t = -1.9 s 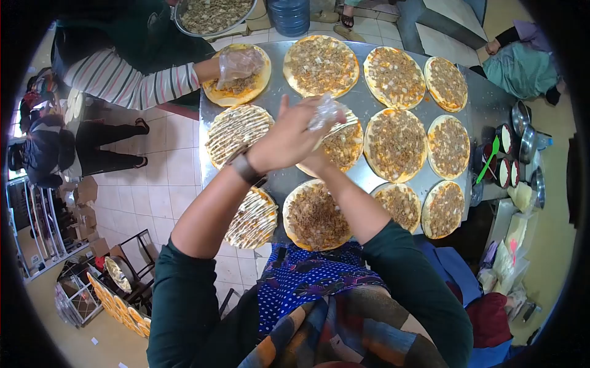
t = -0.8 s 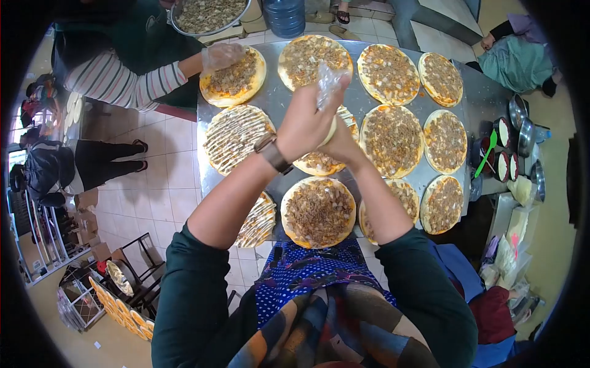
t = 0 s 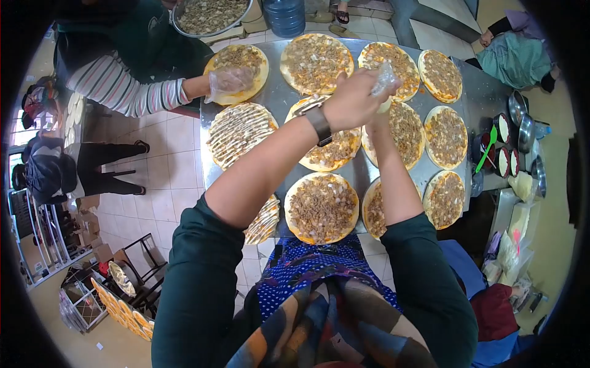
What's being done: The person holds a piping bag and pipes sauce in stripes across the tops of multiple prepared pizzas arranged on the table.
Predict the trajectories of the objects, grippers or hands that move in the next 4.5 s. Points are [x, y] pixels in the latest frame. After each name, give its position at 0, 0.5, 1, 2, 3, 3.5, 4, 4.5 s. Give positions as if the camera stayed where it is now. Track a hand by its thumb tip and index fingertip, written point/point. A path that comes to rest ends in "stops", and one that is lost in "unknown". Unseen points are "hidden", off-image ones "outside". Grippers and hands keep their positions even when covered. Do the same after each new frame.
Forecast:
clear piping bag of white sauce: [383, 90] [383, 99] [378, 103] [351, 127] [369, 133] [366, 142] [266, 177] [318, 177]
left hand: [395, 85]/[388, 91] [392, 101]/[384, 108] [393, 109]/[388, 109] [372, 129]/[372, 133] [388, 140]/[383, 145] [381, 128]/[364, 160] [289, 151]/[300, 179] [341, 164]/[330, 196]
right hand: [347, 93]/[345, 82] [356, 97]/[354, 89] [355, 103]/[351, 93] [342, 122]/[342, 112] [330, 149]/[334, 132] [397, 142]/[395, 124] [376, 128]/[377, 94] [292, 214]/[295, 179]

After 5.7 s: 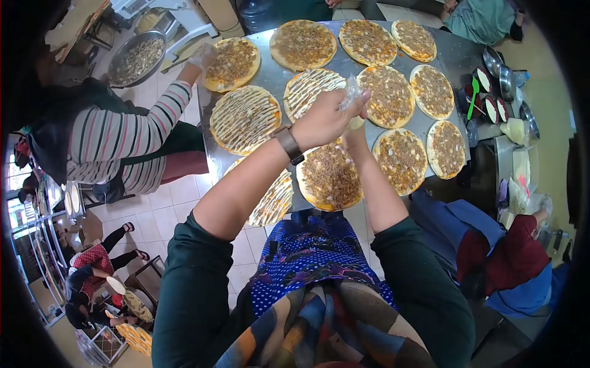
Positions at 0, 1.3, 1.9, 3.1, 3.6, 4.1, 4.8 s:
clear piping bag of white sauce: [352, 105] [373, 120] [359, 138] [372, 153] [387, 157] [349, 148] [355, 156]
left hand: [367, 96]/[360, 118] [392, 119]/[381, 139] [385, 139]/[373, 150] [395, 163]/[388, 166] [402, 158]/[392, 168] [375, 139]/[363, 162] [383, 152]/[370, 169]
right hand: [312, 126]/[315, 108] [341, 128]/[341, 113] [324, 154]/[327, 131] [320, 171]/[330, 143] unknown

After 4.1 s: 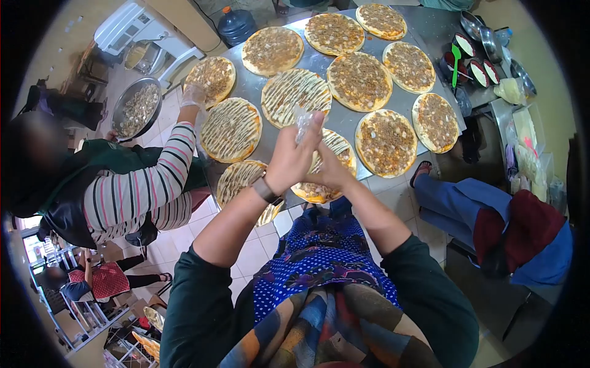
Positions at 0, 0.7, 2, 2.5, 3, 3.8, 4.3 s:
clear piping bag of white sauce: [307, 133] [320, 140] [329, 154] [332, 162] [340, 161] [353, 168] [367, 169]
left hand: [320, 117]/[319, 143] [334, 128]/[330, 148] [354, 148]/[351, 164] [353, 160]/[352, 168] [361, 160]/[357, 173] [377, 168]/[371, 176] [392, 173]/[383, 183]
right hand: [298, 173]/[301, 138] [295, 166]/[301, 143] [308, 168]/[312, 153] [309, 175]/[310, 156] [319, 172]/[314, 162] [322, 179]/[321, 166] [330, 179]/[330, 164]

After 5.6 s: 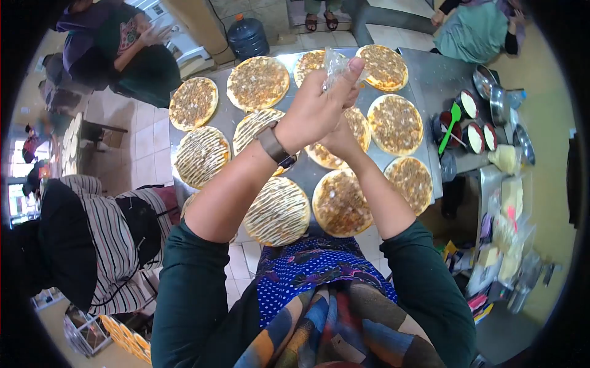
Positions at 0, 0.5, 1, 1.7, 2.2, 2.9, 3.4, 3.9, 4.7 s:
clear piping bag of white sauce: [337, 85] [335, 48] [328, 51] [350, 55] [349, 62] [359, 69] [370, 69] [372, 73] [372, 85]
left hand: [359, 62]/[345, 99] [355, 19]/[355, 48] [342, 28]/[345, 50] [355, 39]/[352, 62] [362, 47]/[357, 66] [371, 50]/[370, 72] [382, 54]/[377, 77] [385, 63]/[377, 80] [387, 74]/[382, 92]
right hand: [305, 129]/[306, 112] [312, 80]/[314, 73] [305, 74]/[308, 65] [334, 71]/[335, 62] [326, 79]/[327, 69] [333, 85]/[331, 79] [337, 88]/[338, 78] [350, 90]/[350, 80] [313, 111]/[319, 93]

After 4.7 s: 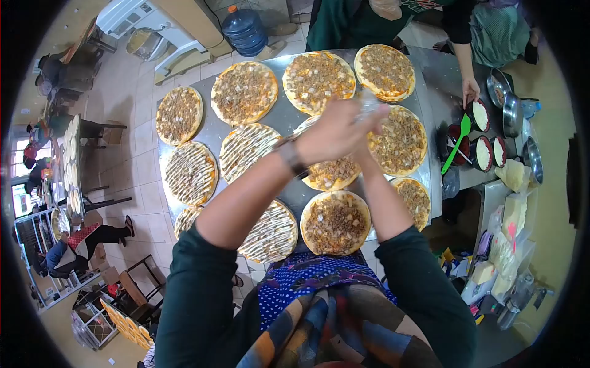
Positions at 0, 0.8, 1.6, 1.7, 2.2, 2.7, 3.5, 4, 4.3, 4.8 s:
clear piping bag of white sauce: [367, 112] [335, 126] [360, 125] [328, 133] [351, 113] [374, 122] [362, 137] [376, 140] [370, 149] [380, 155]
left hand: [384, 113]/[375, 132] [358, 123]/[352, 143] [386, 128]/[373, 149] [357, 119]/[348, 145] [377, 94]/[364, 129] [399, 117]/[388, 139] [392, 141]/[376, 161] [405, 147]/[385, 165] [400, 156]/[377, 171] [404, 164]/[381, 172]
right hand: [299, 135]/[307, 111] [298, 147]/[307, 122] [316, 149]/[325, 126] [303, 160]/[310, 132] [325, 142]/[322, 131] [340, 140]/[348, 124] [314, 162]/[324, 138] [340, 153]/[343, 139] [325, 161]/[330, 152] [326, 158]/[330, 152]

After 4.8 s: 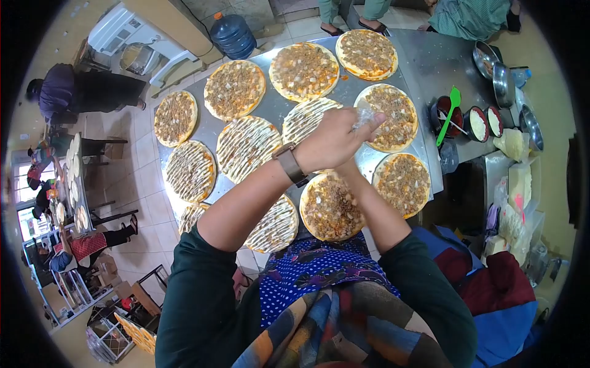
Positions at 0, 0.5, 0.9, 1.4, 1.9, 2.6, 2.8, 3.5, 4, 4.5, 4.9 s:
clear piping bag of white sauce: [362, 121] [369, 126] [356, 127] [356, 141] [358, 147] [351, 167] [364, 167] [371, 177] [382, 175] [384, 193] [387, 194]
left hand: [381, 119]/[364, 136] [387, 131]/[370, 147] [376, 115]/[363, 142] [382, 137]/[373, 163] [377, 149]/[357, 175] [374, 184]/[357, 198] [382, 192]/[365, 203] [391, 206]/[372, 217] [399, 208]/[375, 217] [402, 220]/[378, 222] [403, 219]/[380, 222]
right hand: [313, 135]/[316, 129] [334, 142]/[335, 134] [331, 163]/[337, 136] [326, 176]/[324, 175] [338, 153]/[337, 150] [321, 171]/[322, 163] [334, 170]/[337, 157] [335, 176]/[334, 164] [340, 176]/[341, 159] [359, 183]/[354, 175] [361, 183]/[359, 169]

